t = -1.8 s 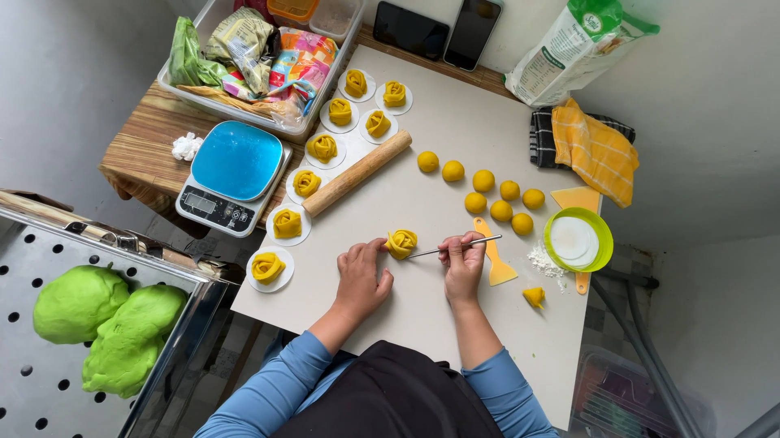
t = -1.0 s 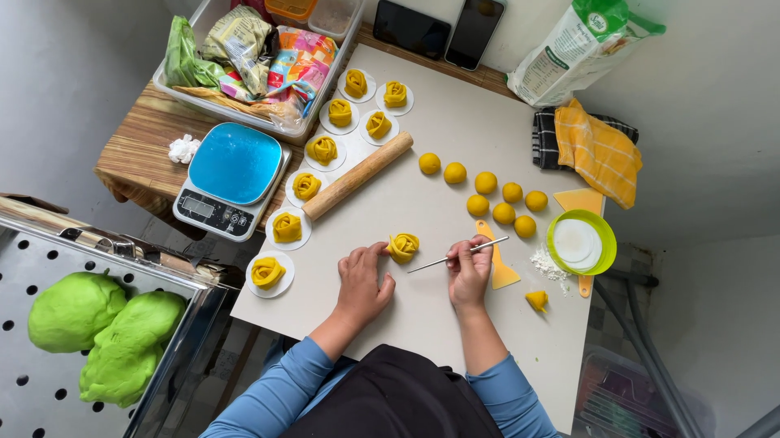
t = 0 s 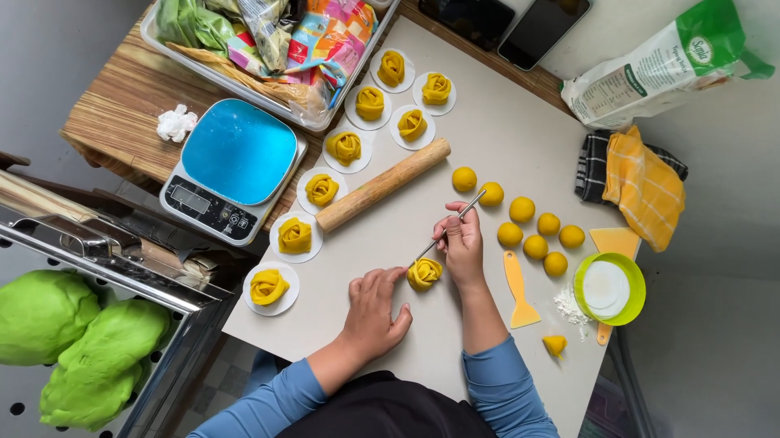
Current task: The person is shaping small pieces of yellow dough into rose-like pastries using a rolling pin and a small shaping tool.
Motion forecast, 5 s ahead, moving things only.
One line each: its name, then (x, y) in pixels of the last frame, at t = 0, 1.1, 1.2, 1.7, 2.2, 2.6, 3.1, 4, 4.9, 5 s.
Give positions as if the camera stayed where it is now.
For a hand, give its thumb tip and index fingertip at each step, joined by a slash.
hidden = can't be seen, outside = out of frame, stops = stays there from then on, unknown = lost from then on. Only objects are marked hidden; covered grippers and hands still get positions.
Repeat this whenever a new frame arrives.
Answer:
thin metal shaping stick: (446, 230) (466, 228) (466, 229) (467, 227) (471, 227) (474, 227) (476, 227) (497, 381) (484, 407) (484, 407)
yellow dough rose: (424, 274) (426, 273) (426, 273) (425, 272) (426, 273) (426, 273) (425, 274) (425, 278) (425, 288) (426, 289)
small orange plastic scraper: (518, 293) (518, 293) (518, 293) (518, 293) (518, 293) (518, 293) (518, 293) (518, 293) (498, 276) (495, 279)
left hand: (403, 308)/(406, 271) (410, 307)/(413, 262) (411, 307)/(414, 262) (412, 305)/(413, 262) (411, 306)/(414, 265) (416, 309)/(414, 265) (418, 302)/(414, 265) (420, 310)/(420, 271) (411, 315)/(413, 283) (412, 317)/(413, 283)
right hand: (453, 215)/(449, 207) (482, 213)/(476, 203) (482, 214)/(476, 203) (474, 215)/(468, 205) (483, 213)/(476, 204) (486, 216)/(479, 206) (490, 215)/(484, 208) (492, 348)/(472, 338) (502, 293)/(517, 270) (500, 295)/(511, 272)

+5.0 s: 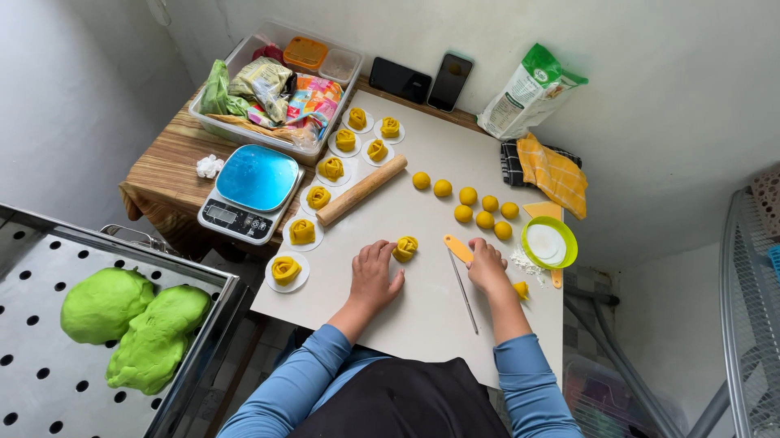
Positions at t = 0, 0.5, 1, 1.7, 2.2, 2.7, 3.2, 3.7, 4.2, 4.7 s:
yellow dough rose: (406, 248) (405, 248) (405, 247) (409, 245) (389, 250) stops
small orange plastic scraper: (462, 252) (447, 222) (424, 223) (437, 241) (417, 261) (425, 254) (446, 251) stops
left hand: (399, 272)/(395, 246) (395, 268)/(391, 250) (396, 269)/(389, 251) (407, 268)/(395, 243) (352, 242)/(390, 241) (346, 238)/(391, 243) (349, 239)/(391, 243) (358, 248)/(391, 240) stops
right hand: (468, 263)/(472, 245) (443, 221)/(448, 217) (415, 231)/(420, 227) (423, 243)/(433, 231) (407, 260)/(414, 253) (422, 251)/(419, 249) (499, 252)/(485, 240) (539, 245)/(556, 229) (560, 240)/(565, 234) (564, 231)/(561, 225)

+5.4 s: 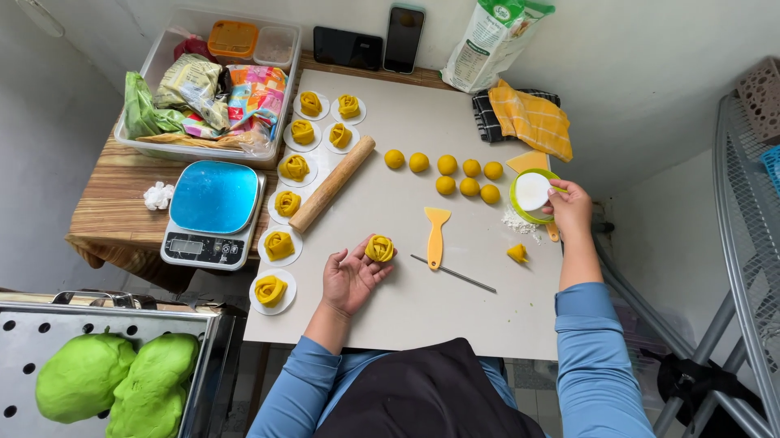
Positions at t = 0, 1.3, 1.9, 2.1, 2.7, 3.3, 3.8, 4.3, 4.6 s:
yellow dough rose: (379, 248) (379, 249) (380, 255) (368, 256) (376, 260) (365, 273) stops
round white paper liner: (533, 191) (531, 191) (545, 180) (440, 224) (384, 267) (371, 275) stops
left hand: (343, 253)/(377, 235) (357, 260)/(377, 235) (392, 272)/(379, 238) (381, 269)/(363, 239) (382, 274)/(372, 249) (366, 286)/(357, 263) (371, 288)/(359, 265) (389, 291)/(362, 263) (371, 290)/(344, 262)
right hand: (553, 192)/(553, 183) (552, 193)/(558, 182) (553, 194)/(563, 184) (448, 230)/(457, 216) (401, 268)/(400, 255) (391, 271)/(389, 268) stops

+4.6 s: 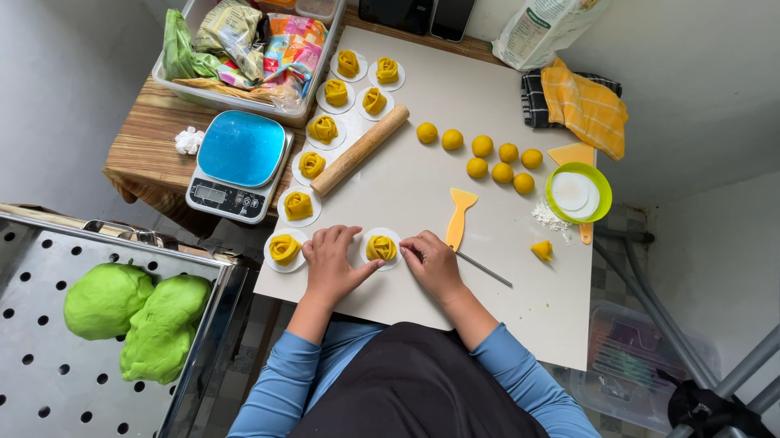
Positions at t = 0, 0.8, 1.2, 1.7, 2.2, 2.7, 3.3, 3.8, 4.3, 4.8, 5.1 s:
yellow dough rose: (380, 248) (380, 248) (383, 219) (368, 136) stops
round white paper liner: (380, 248) (381, 249) (383, 220) (370, 139) (366, 135) stops
wooden rolling pin: (361, 150) (372, 160) (356, 146) (325, 144) (330, 142) (333, 142) (333, 140) (340, 145) (382, 155) (520, 90) (524, 118)
left hand: (383, 263)/(360, 231) (360, 191)/(343, 181) (356, 198)/(339, 196) (340, 195)/(331, 196) (343, 192)/(334, 194) (344, 192)/(334, 194) (344, 190)/(336, 194) (347, 194)/(337, 196) (362, 208)/(356, 185) (353, 196)/(355, 186) (352, 193)/(355, 186)
right hand: (402, 249)/(402, 247) (399, 271)/(394, 260) (397, 249)/(394, 231) (371, 171)/(376, 152) (372, 169)/(373, 148) (374, 170)/(372, 148) (375, 171)/(371, 150) (373, 168)/(368, 152) (370, 184)/(375, 174) (517, 123)/(535, 106) (532, 136)/(538, 116)

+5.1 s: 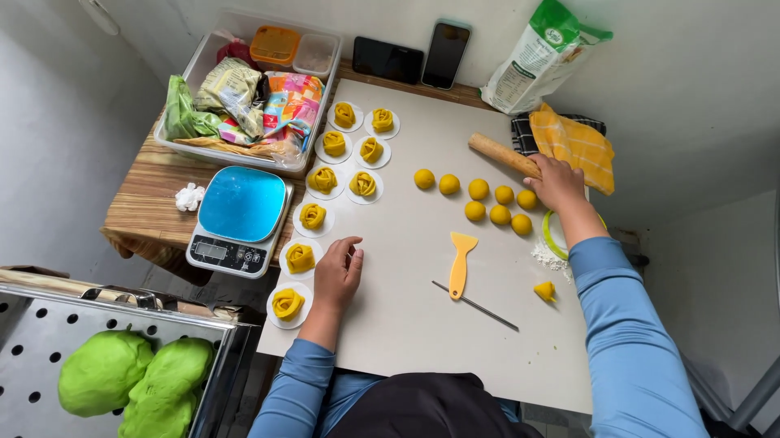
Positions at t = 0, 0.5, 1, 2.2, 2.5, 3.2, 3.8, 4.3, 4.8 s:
yellow dough ball: (424, 179) (424, 179) hidden (429, 279) (444, 272) (534, 251) (508, 250) (519, 237) (523, 243)
right hand: (527, 180)/(531, 160) (521, 169)/(525, 154) (419, 189)/(412, 181) (428, 289)/(423, 269) (443, 282)/(441, 262) (534, 263)/(535, 240) (521, 245)/(507, 248) (517, 244)/(523, 227) (517, 245)/(523, 238)

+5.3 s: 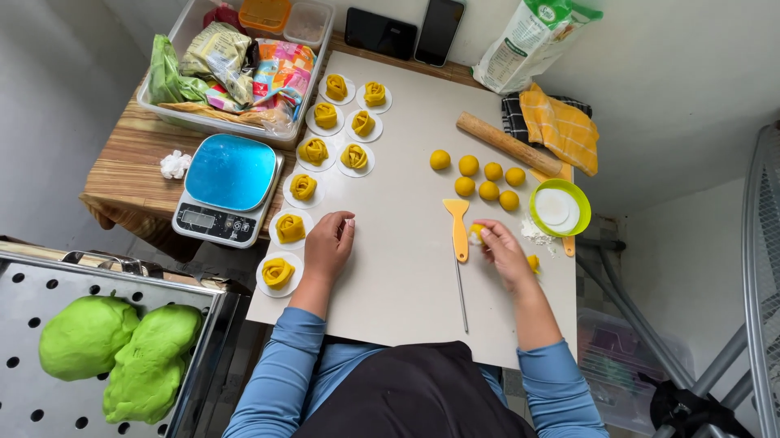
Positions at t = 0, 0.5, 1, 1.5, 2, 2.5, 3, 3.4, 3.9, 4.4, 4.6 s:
yellow dough ball: (478, 232) (506, 235) (438, 246) (410, 251) stops
left hand: (349, 218)/(350, 214) (350, 219)/(351, 215) (351, 218)/(352, 215) (352, 219)/(352, 216) (352, 220)/(353, 217) (353, 221)/(353, 216) (356, 223)/(355, 218) (400, 255)/(395, 243) (410, 262)/(402, 239) (414, 268)/(418, 245) (413, 266)/(413, 238)
right hand: (483, 231)/(475, 221) (500, 241)/(504, 224) (434, 253)/(435, 235) (406, 264)/(416, 242) (403, 264)/(407, 242) (409, 263)/(418, 245) (412, 262)/(418, 244) (413, 262)/(424, 252) (411, 262)/(424, 246) (448, 237)/(448, 221) (505, 169)/(509, 156)

